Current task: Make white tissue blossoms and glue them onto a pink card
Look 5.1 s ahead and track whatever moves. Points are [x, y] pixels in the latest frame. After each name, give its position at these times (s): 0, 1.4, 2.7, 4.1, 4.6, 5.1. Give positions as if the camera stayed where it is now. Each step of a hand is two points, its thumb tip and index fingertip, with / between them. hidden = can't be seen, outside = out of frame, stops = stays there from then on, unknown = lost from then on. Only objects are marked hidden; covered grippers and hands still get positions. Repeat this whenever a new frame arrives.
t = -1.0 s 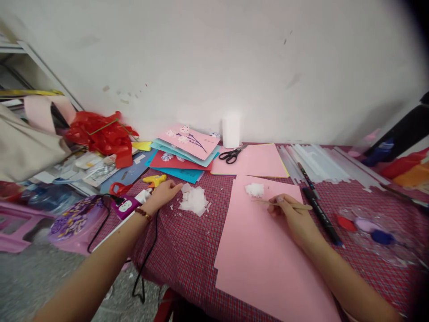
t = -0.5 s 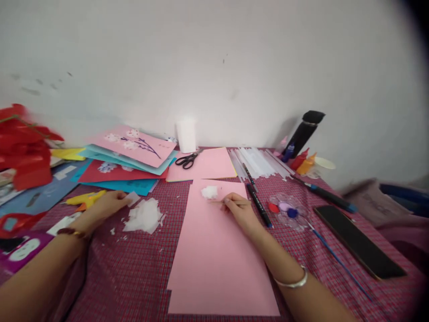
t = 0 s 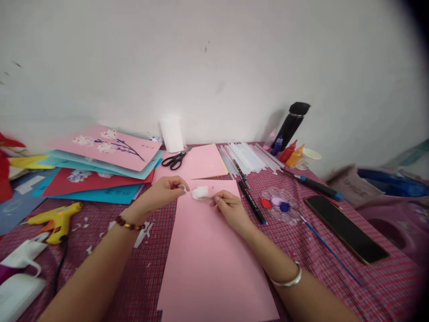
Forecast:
thin wooden stick: [220, 200] [219, 205] [226, 203] [224, 201] [220, 204] [214, 212]
small white tissue piece: [184, 190] [199, 199] hidden hidden hidden hidden
small white tissue piece: hidden hidden hidden [199, 205] [200, 198] [196, 195]
left hand: [185, 192]/[188, 192] [194, 200]/[196, 198] [105, 221]/[104, 224] [198, 203]/[199, 202] [198, 198]/[198, 197] [195, 188]/[195, 191]
right hand: [215, 198]/[213, 202] [216, 204]/[212, 208] [219, 199]/[217, 204] [219, 198]/[218, 203] [217, 201]/[215, 207] [210, 212]/[205, 213]

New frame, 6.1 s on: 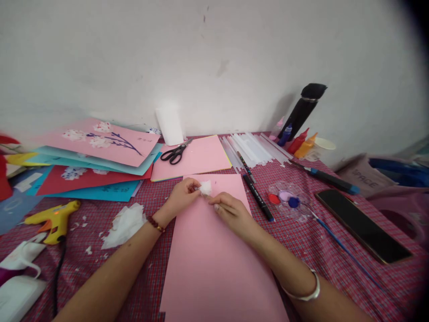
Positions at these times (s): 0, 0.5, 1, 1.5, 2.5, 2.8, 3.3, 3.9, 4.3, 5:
thin wooden stick: [220, 205] [230, 199] [226, 202] [226, 202] [225, 203] [224, 202] [229, 199] [228, 195] [235, 194] [215, 205]
small white tissue piece: hidden hidden hidden hidden hidden [132, 214] [191, 187] [196, 205] [204, 197] [198, 193]
left hand: [200, 191]/[202, 188] [161, 167]/[160, 168] [117, 218]/[121, 216] [123, 215]/[123, 215] [126, 227]/[132, 217] [128, 213]/[127, 218] [189, 187]/[187, 183] [195, 202]/[198, 203] [199, 197]/[200, 196] [190, 192]/[196, 186]
right hand: [217, 205]/[211, 206] [221, 196]/[217, 202] [219, 199]/[215, 204] [219, 199]/[215, 204] [218, 200]/[215, 205] [218, 199]/[214, 205] [222, 195]/[219, 203] [223, 192]/[219, 196] [229, 190]/[225, 196] [214, 207]/[207, 208]

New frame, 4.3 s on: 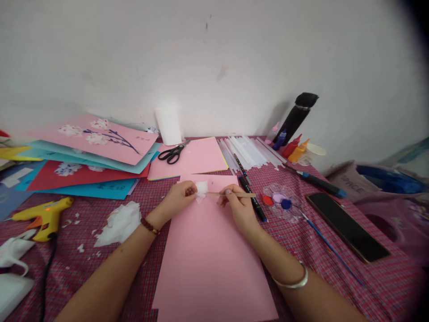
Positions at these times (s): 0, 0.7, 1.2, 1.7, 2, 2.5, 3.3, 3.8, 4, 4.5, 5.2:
thin wooden stick: [231, 194] [211, 205] [222, 200] [224, 200] [222, 202] [221, 203] [222, 199] [218, 194] [219, 193] [218, 198] [215, 203]
small white tissue piece: hidden hidden hidden hidden hidden hidden [187, 186] [185, 197] [190, 198] [195, 194] [197, 192]
left hand: [195, 196]/[196, 196] [187, 192]/[193, 185] [187, 191]/[194, 186] [106, 178]/[108, 180] [94, 248]/[100, 244] [103, 235]/[110, 232] [182, 185]/[176, 191] [184, 196]/[187, 196] [189, 196]/[194, 194] [194, 194]/[195, 190] [194, 193]/[196, 189]
right hand: [225, 190]/[221, 196] [210, 206]/[203, 207] [214, 203]/[209, 205] [221, 194]/[213, 200] [218, 196]/[211, 201] [218, 197]/[211, 203] [217, 194]/[213, 200] [215, 192]/[210, 193] [215, 191]/[210, 192] [214, 196]/[209, 198] [210, 203]/[204, 202]

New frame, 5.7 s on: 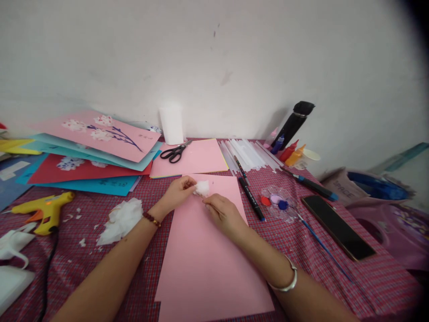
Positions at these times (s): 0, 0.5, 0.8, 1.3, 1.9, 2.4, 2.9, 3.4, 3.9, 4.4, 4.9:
thin wooden stick: [211, 206] [203, 200] [224, 200] [226, 198] [228, 197] [228, 193] [230, 192] [230, 194] [232, 194] [223, 196] [207, 203]
small white tissue piece: hidden hidden hidden hidden [124, 207] [195, 191] [201, 192] [199, 196] [204, 193] [202, 193] [198, 192]
left hand: [195, 189]/[196, 187] [196, 190]/[196, 186] [193, 190]/[196, 185] [116, 199]/[118, 200] [120, 209]/[116, 210] [190, 189]/[191, 191] [199, 196]/[205, 190] [195, 196]/[193, 195] [198, 195]/[199, 196] [197, 192]/[198, 193] [189, 187]/[197, 184]
right hand: [208, 206]/[201, 205] [204, 215]/[199, 213] [220, 197]/[215, 204] [220, 194]/[217, 201] [221, 193]/[218, 200] [224, 189]/[220, 194] [228, 187]/[223, 192] [227, 188]/[223, 195] [229, 188]/[225, 195] [219, 193]/[215, 198] [208, 212]/[201, 212]

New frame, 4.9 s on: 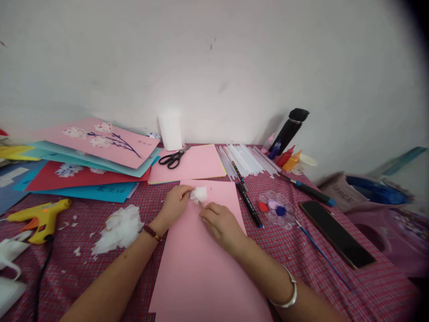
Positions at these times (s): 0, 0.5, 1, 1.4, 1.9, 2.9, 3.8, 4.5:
thin wooden stick: [204, 209] [215, 208] [218, 205] [220, 205] [219, 207] [220, 207] [219, 207] [223, 203]
small white tissue piece: hidden hidden hidden hidden [107, 243] [109, 242] [105, 247] [190, 214]
left hand: [187, 193]/[195, 190] [185, 198]/[195, 190] [187, 197]/[195, 190] [133, 191]/[136, 189] [104, 251]/[112, 238] [111, 245]/[112, 239] [102, 243]/[100, 246] [190, 211]/[192, 214]
right hand: [206, 219]/[199, 219] [214, 211]/[208, 211] [215, 204]/[210, 207] [214, 205]/[211, 207] [213, 206]/[210, 208] [213, 206]/[211, 208] [214, 206]/[211, 209] [217, 201]/[213, 205]

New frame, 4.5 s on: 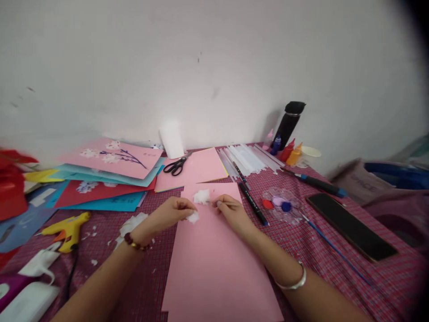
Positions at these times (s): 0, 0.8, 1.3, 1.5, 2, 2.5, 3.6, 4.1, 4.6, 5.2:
thin wooden stick: [223, 203] [222, 205] [225, 202] [225, 202] [215, 209] [212, 216] [206, 213] [210, 216] [220, 214] [219, 211]
small white tissue piece: [193, 216] [190, 224] [198, 210] [201, 205] [200, 202] [196, 201] stops
left hand: [192, 214]/[195, 216] [192, 219]/[192, 222] [196, 209]/[197, 210] [195, 205]/[197, 206] [195, 203]/[197, 203] [188, 199]/[196, 193] [190, 204]/[196, 194] [187, 206]/[193, 206] [195, 206]/[196, 208] [193, 205]/[194, 209]
right hand: [217, 202]/[214, 206] [216, 203]/[214, 207] [217, 201]/[215, 205] [218, 200]/[215, 204] [214, 210]/[209, 213] [212, 216]/[205, 217] [208, 223]/[201, 224] [213, 220]/[205, 222] [216, 213]/[211, 216] [215, 210]/[210, 212]

